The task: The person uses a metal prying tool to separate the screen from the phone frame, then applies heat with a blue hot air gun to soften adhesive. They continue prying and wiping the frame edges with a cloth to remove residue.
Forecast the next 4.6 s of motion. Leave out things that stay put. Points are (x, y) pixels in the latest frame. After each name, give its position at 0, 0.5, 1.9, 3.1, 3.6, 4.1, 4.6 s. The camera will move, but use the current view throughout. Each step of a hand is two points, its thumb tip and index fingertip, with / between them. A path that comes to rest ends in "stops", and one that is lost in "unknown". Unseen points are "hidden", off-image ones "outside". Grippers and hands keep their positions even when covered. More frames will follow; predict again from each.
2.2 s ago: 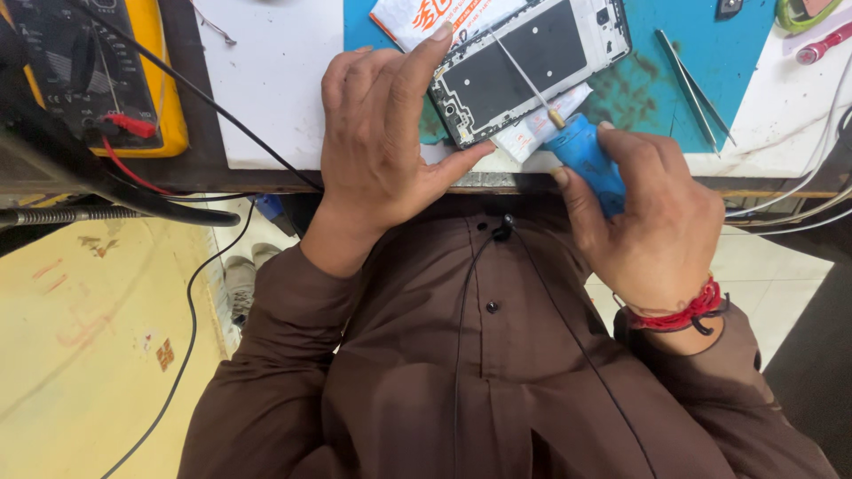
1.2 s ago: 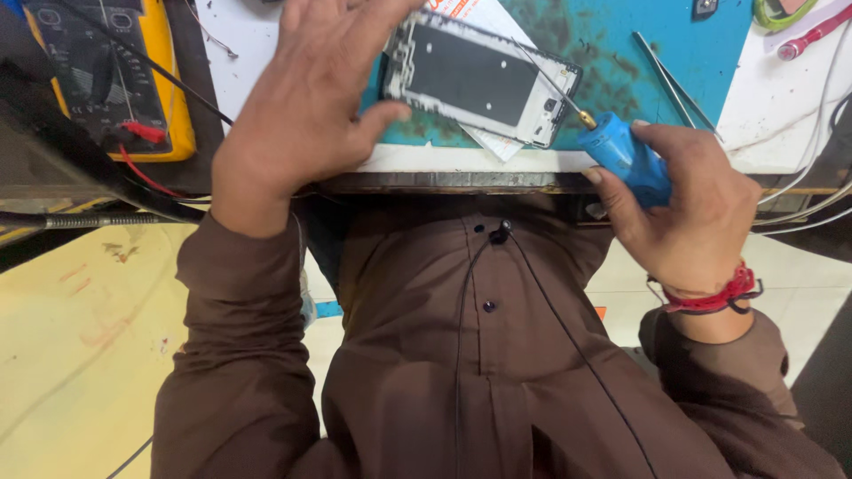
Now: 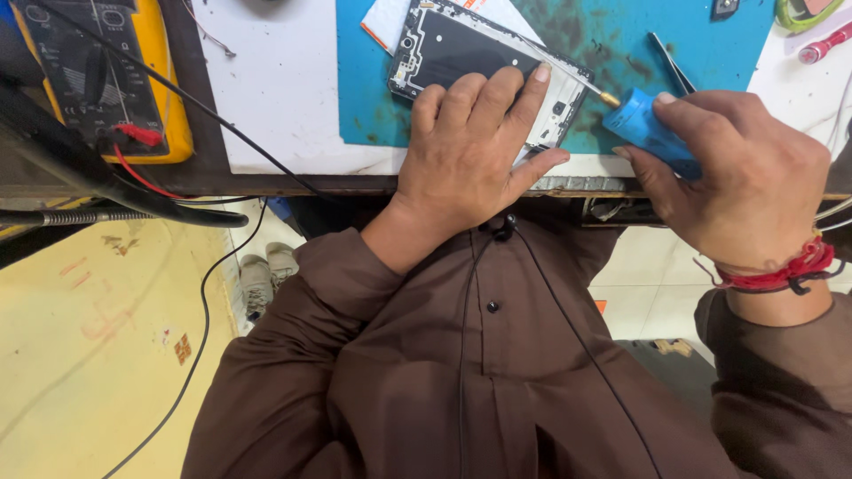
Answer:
blue rotary tool with metal rod: (655, 130) (623, 105) (560, 102) (560, 116) (558, 117) (558, 121) (557, 125)
left hand: (555, 156)/(537, 69) (552, 153)/(531, 80) (450, 128)/(380, 21) (451, 121)/(372, 7) (451, 122)/(376, 10) (451, 118)/(376, 13) (450, 120)/(380, 5)
right hand: (633, 153)/(667, 114) (609, 129)/(634, 77) (545, 128)/(565, 74) (543, 136)/(572, 93) (543, 139)/(573, 91) (538, 143)/(569, 98) (537, 145)/(568, 102)

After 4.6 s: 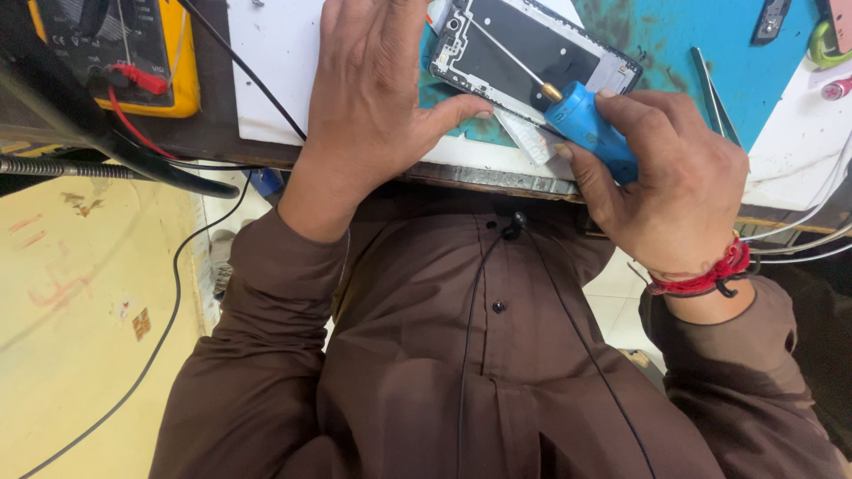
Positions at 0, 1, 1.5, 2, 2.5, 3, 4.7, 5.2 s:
blue rotary tool with metal rod: (594, 129) (597, 126) (596, 126) (594, 127) (592, 122) (591, 124) (613, 162) (573, 222)
left hand: (480, 111)/outside (481, 111)/outside (480, 111)/outside (477, 113)/(463, 32) (477, 112)/(466, 41) (483, 110)/(472, 37) (470, 102)/(459, 5) (495, 158)/(476, 43)
right hand: (569, 147)/(610, 106) (575, 146)/(615, 102) (573, 147)/(612, 104) (574, 147)/(612, 102) (571, 144)/(608, 101) (565, 147)/(608, 104) (581, 178)/(631, 137) (545, 230)/(586, 195)

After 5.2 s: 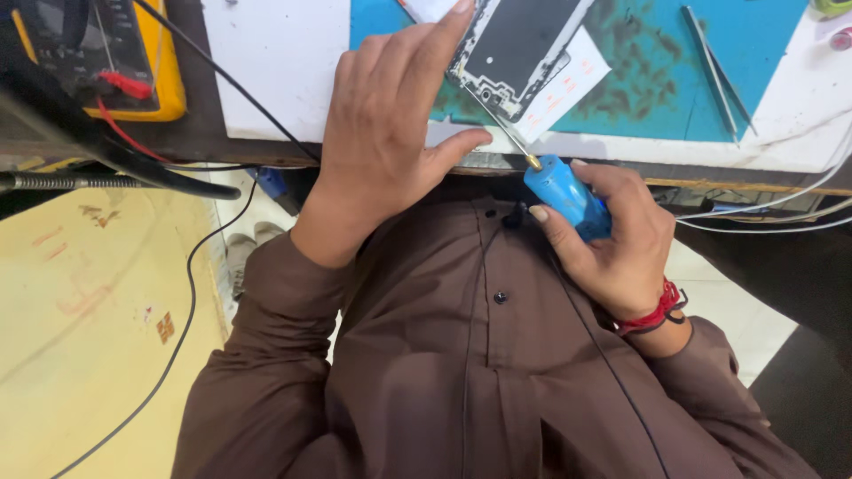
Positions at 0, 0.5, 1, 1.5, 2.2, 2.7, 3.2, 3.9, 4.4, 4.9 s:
blue rotary tool with metal rod: (570, 200) (598, 198) (600, 192) (605, 180) (607, 174) (607, 173) (617, 172) (630, 163) stops
left hand: (484, 138)/(450, 18) (494, 122)/(475, 29) (496, 121)/(481, 24) (497, 123)/(484, 22) (501, 125)/(486, 25) (502, 126)/(487, 27) (495, 127)/(485, 35) (468, 97)/(470, 104) (471, 93)/(461, 89) (474, 114)/(424, 119)
right hand: (542, 209)/(582, 170) (573, 207)/(613, 178) (576, 203)/(612, 166) (582, 194)/(613, 154) (581, 191)/(617, 148) (580, 187)/(616, 146) (586, 185)/(632, 150) (599, 180)/(652, 144) stops

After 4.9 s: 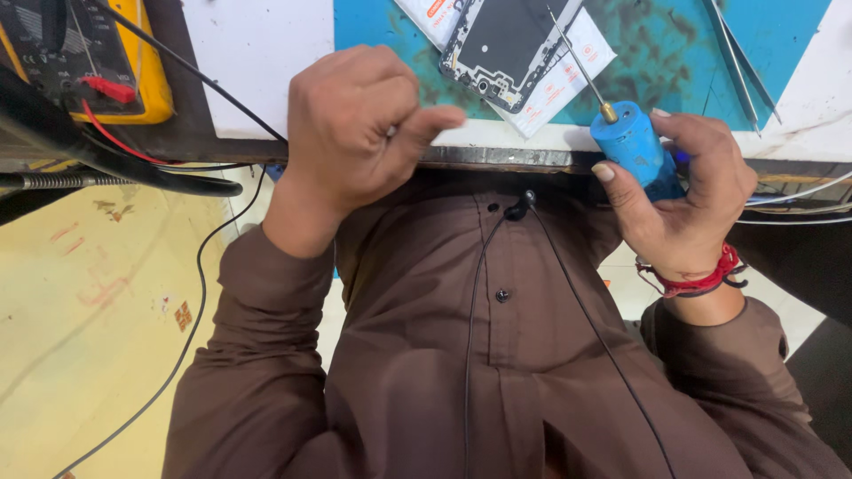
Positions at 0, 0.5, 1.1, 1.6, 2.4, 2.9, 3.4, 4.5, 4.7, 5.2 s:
phone frame: (514, 21) (513, 21) (514, 21) (514, 21) (473, 1) (466, 5) (465, 3) (454, 2) stops
blue rotary tool with metal rod: (636, 149) (635, 149) (635, 149) (651, 122) (650, 138) (664, 166) (646, 139) (603, 83) (596, 70) (564, 20)
left hand: (461, 108)/(409, 114) (441, 102)/(464, 89) (443, 128)/(452, 128) (458, 111)/(407, 42) (495, 130)/(504, 57) (495, 123)/(505, 53) stops
right hand: (606, 173)/(660, 128) (604, 171)/(659, 128) (604, 170)/(658, 130) (624, 132)/(658, 88) (614, 151)/(673, 109) (624, 179)/(678, 140) (608, 152)/(663, 112) (573, 107)/(620, 54) (568, 99)/(613, 40) (546, 67)/outside

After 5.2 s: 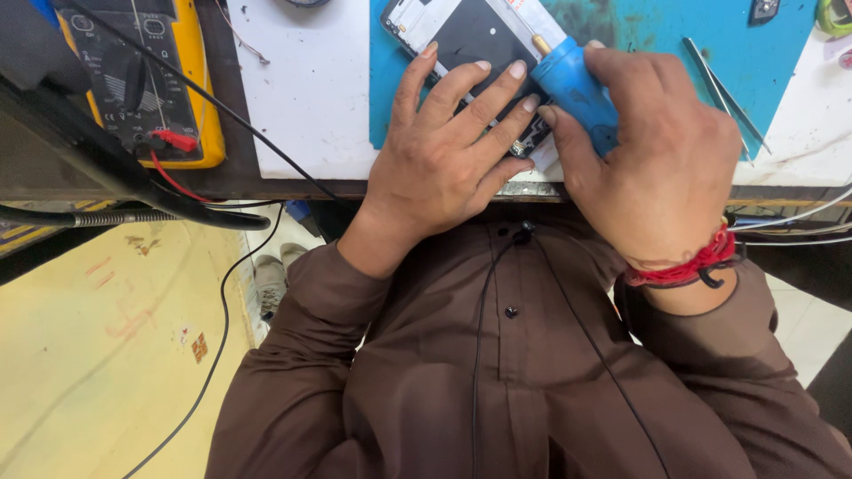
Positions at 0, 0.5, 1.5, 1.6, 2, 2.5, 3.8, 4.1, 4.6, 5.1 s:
phone frame: (479, 61) (478, 58) (477, 60) (474, 61) (478, 75) (506, 101) (552, 97) stops
blue rotary tool with metal rod: (579, 90) (564, 87) (660, 132) (734, 133) (815, 124) (838, 125) stops
metal tweezers: (724, 96) (724, 96) (724, 96) (724, 96) (724, 96) hidden (516, 145) (507, 147) (518, 157) (519, 153)
white paper packet with orange print: (519, 51) (519, 51) (519, 51) (519, 51) (529, 81) (529, 93) (538, 74) stops
left hand: (522, 162)/(526, 106) (518, 163)/(523, 111) (517, 171)/(532, 86) (507, 175)/(537, 65) (526, 169)/(572, 18) (548, 168)/(523, 10) (481, 156)/(416, 7) (479, 153)/(416, 2) (485, 149)/outside (485, 148)/outside
right hand: (563, 120)/(594, 67) (549, 117)/(575, 58) (634, 143)/(691, 110) (697, 144)/(759, 117) (773, 159)/(815, 127) (759, 131)/(769, 131) (487, 121)/(487, 99) (483, 114)/(482, 91) (489, 120)/(486, 104) (487, 114)/(487, 99)

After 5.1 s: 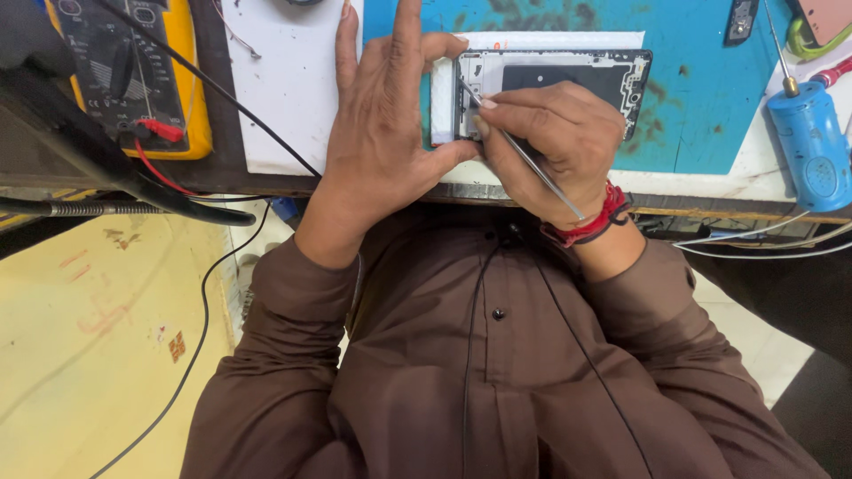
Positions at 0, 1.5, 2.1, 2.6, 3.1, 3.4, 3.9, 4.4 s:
phone frame: (551, 97) (552, 96) (552, 92) (555, 93) (557, 94) (556, 94) (552, 94) (531, 84)
metal tweezers: (520, 149) (532, 152) (542, 148) (562, 144) (656, 151) (742, 166) (729, 173) (674, 146)
left hand: (482, 148)/outside (477, 150)/(420, 7) (478, 145)/(433, 15) (475, 143)/(443, 13) (482, 143)/(464, 18) (486, 144)/(471, 25) (501, 158)/(484, 38) (516, 156)/(497, 69)
right hand: (485, 113)/(486, 98) (487, 131)/(494, 122) (492, 142)/(495, 130) (499, 147)/(501, 135) (580, 146)/(583, 136) (665, 157)/(666, 140) (688, 127)/(702, 123) (633, 97)/(652, 79)

